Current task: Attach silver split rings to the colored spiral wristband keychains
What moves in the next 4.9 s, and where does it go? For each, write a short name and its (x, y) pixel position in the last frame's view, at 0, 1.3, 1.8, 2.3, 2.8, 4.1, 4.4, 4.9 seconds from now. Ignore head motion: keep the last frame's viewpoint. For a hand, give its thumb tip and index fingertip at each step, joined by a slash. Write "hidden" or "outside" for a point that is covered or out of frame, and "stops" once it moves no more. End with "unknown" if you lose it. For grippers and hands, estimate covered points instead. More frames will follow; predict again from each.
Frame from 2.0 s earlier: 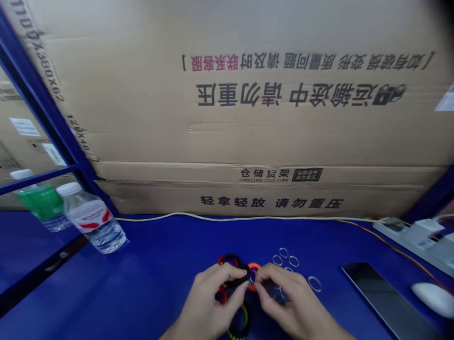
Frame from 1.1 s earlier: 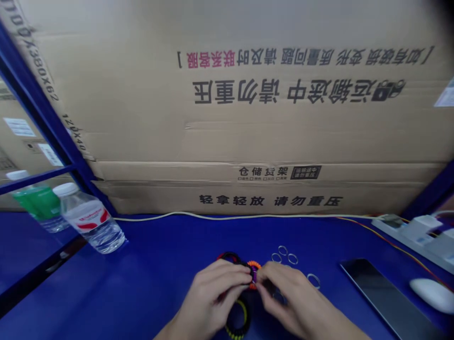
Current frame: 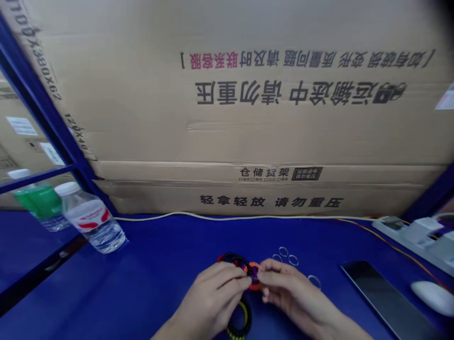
black spiral wristband: (247, 275) (244, 273) (244, 271) (246, 271) (250, 273) (254, 225) stops
silver split ring: (256, 277) (252, 277) (254, 276) hidden hidden (266, 231) stops
left hand: (244, 288)/(256, 283) (242, 285)/(252, 280) (243, 289)/(254, 285) (247, 291)/(258, 286) (248, 295)/(259, 294) (257, 232)/(262, 232) (249, 242)/(252, 242) (231, 272)/(234, 272)
right hand: (259, 277)/(260, 276) (258, 272)/(259, 280) (260, 269)/(257, 282) (263, 264)/(261, 277) (269, 263)/(263, 276) (279, 247)/(277, 259) (285, 244)/(281, 255) (278, 256)/(274, 251)

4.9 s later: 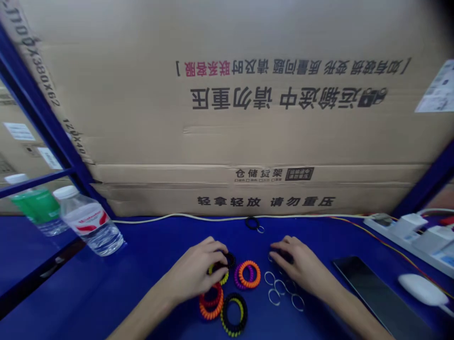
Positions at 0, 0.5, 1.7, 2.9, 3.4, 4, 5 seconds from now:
black spiral wristband: (227, 262) (231, 257) (239, 263) (240, 263) (239, 262) (241, 265) (242, 266)
silver split ring: (272, 259) (273, 263) (258, 268) (256, 267) (254, 260) (258, 268) (260, 273)
left hand: (227, 270)/(230, 269) (230, 271)/(234, 269) (240, 282)/(252, 280) (239, 280)/(251, 280) (240, 279)/(251, 275) (240, 281)/(251, 281) (241, 286)/(254, 285)
right hand: (273, 253)/(268, 249) (271, 264)/(276, 266) (259, 257)/(263, 276) (259, 259)/(256, 271) (259, 261)/(259, 270) (261, 256)/(258, 280) (261, 258)/(261, 278)

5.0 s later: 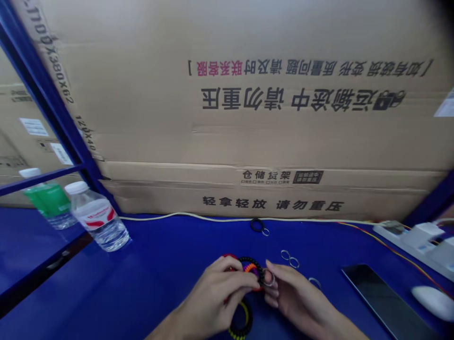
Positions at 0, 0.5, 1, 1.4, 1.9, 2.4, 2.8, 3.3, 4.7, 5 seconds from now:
black spiral wristband: (250, 269) (248, 267) (248, 266) (249, 271) (245, 260) (257, 223) stops
red spiral wristband: hidden hidden hidden hidden hidden (231, 263) (231, 263) (231, 261) (241, 262) (243, 264)
silver split ring: (268, 278) (267, 275) (267, 272) (264, 267) (261, 264) (267, 230) stops
silver split ring: (285, 255) (285, 255) (285, 255) (285, 255) (285, 255) (286, 255) (286, 255) (287, 255) (267, 269) (265, 266)
left hand: (249, 289)/(261, 290) (246, 286)/(260, 287) (244, 285)/(259, 288) (250, 292)/(263, 291) (241, 273)/(255, 272) (260, 227)/(264, 228) (254, 234)/(257, 234) (232, 270)/(234, 269) (245, 275)/(252, 267) (246, 279)/(256, 271)
right hand: (268, 262)/(269, 282) (269, 264)/(267, 281) (270, 260)/(269, 278) (271, 264)/(266, 277) (267, 260)/(264, 275) (274, 258)/(271, 269) (279, 253)/(277, 264) (290, 252)/(286, 252) (267, 259)/(268, 277) (268, 262)/(271, 276)

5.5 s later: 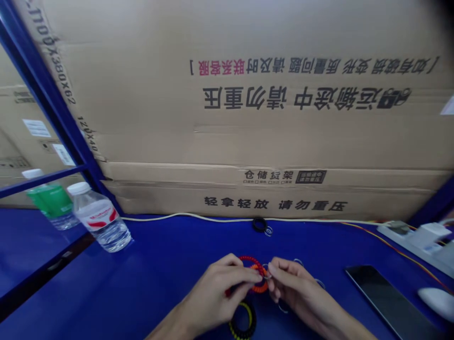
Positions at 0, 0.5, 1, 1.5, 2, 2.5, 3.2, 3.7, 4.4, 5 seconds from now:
red spiral wristband: (250, 268) (248, 267) (247, 266) (249, 266) (252, 270) (254, 270) (253, 271) (252, 269) (254, 249) (260, 220)
silver split ring: (267, 271) (266, 269) (264, 266) (267, 268) (269, 272) (271, 274) (273, 281) (272, 277) (268, 251) (271, 227)
left hand: (252, 286)/(266, 282) (252, 284)/(267, 278) (251, 281)/(263, 273) (250, 280)/(262, 272) (254, 287)/(267, 281) (253, 287)/(266, 284) (250, 288)/(266, 291) (250, 287)/(264, 289) (255, 255)/(264, 254) (261, 226)/(265, 224)
right hand: (270, 267)/(273, 282) (269, 269)/(272, 279) (270, 272)/(269, 277) (271, 271)/(269, 278) (272, 266)/(269, 285) (276, 264)/(278, 282) (271, 268)/(275, 286) (273, 264)/(272, 281) (280, 252)/(274, 265) (287, 245)/(284, 259)

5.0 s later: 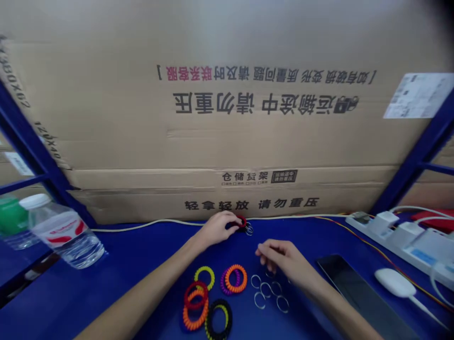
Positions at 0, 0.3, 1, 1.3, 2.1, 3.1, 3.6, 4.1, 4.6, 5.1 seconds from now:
orange spiral wristband: (236, 278) (236, 278) (235, 275) (231, 274) (220, 267) (221, 269) (222, 270) (223, 272) (220, 268) (225, 272)
silver split ring: (273, 261) (273, 261) (274, 261) (273, 261) (251, 259) (236, 270) (238, 269) (240, 275) (235, 268) (240, 276)
left hand: (239, 227)/(243, 225) (224, 244)/(225, 247) (236, 290)/(234, 288) (231, 285)/(234, 286) (227, 273)/(227, 274) (225, 282)/(233, 277) (227, 285)/(235, 279) (229, 288)/(238, 283) (227, 280)/(231, 275) (229, 286)/(236, 283)
right hand: (258, 244)/(257, 258) (267, 242)/(268, 252) (274, 260)/(280, 260) (273, 263)/(277, 260) (253, 249)/(252, 266) (240, 268)/(241, 278) (237, 281)/(242, 277) (239, 282)/(244, 283) (239, 270)/(239, 280) (245, 263)/(243, 284)

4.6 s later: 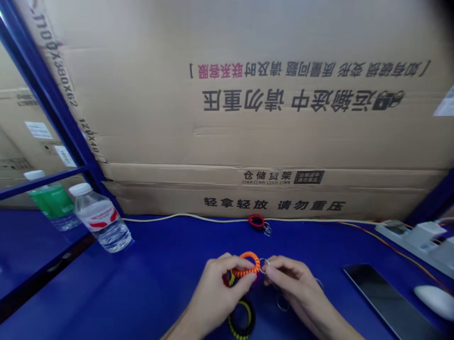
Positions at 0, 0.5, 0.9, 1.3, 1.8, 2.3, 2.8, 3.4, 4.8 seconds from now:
orange spiral wristband: (246, 264) (253, 268) (253, 267) (252, 265) (252, 264) (243, 251) (246, 231) (245, 227) (245, 227)
silver split ring: (264, 265) (270, 274) (271, 268) (270, 264) (270, 265) (257, 258) (251, 240) (249, 236) (249, 236)
silver split ring: (293, 275) (293, 275) (293, 275) (293, 275) (293, 275) (293, 275) (293, 275) (293, 275) (277, 263)
left hand: (254, 276)/(258, 272) (258, 283)/(265, 280) (258, 285)/(266, 282) (257, 283)/(265, 280) (256, 286)/(266, 283) (247, 264)/(255, 263) (246, 239)/(249, 240) (261, 272)/(256, 268) (257, 264)/(257, 254)
right hand: (268, 268)/(267, 278) (274, 262)/(273, 282) (277, 261)/(273, 279) (276, 263)/(271, 275) (275, 263)/(274, 277) (271, 259)/(266, 266) (279, 252)/(277, 261) (294, 245)/(293, 254) (277, 249)/(280, 269)

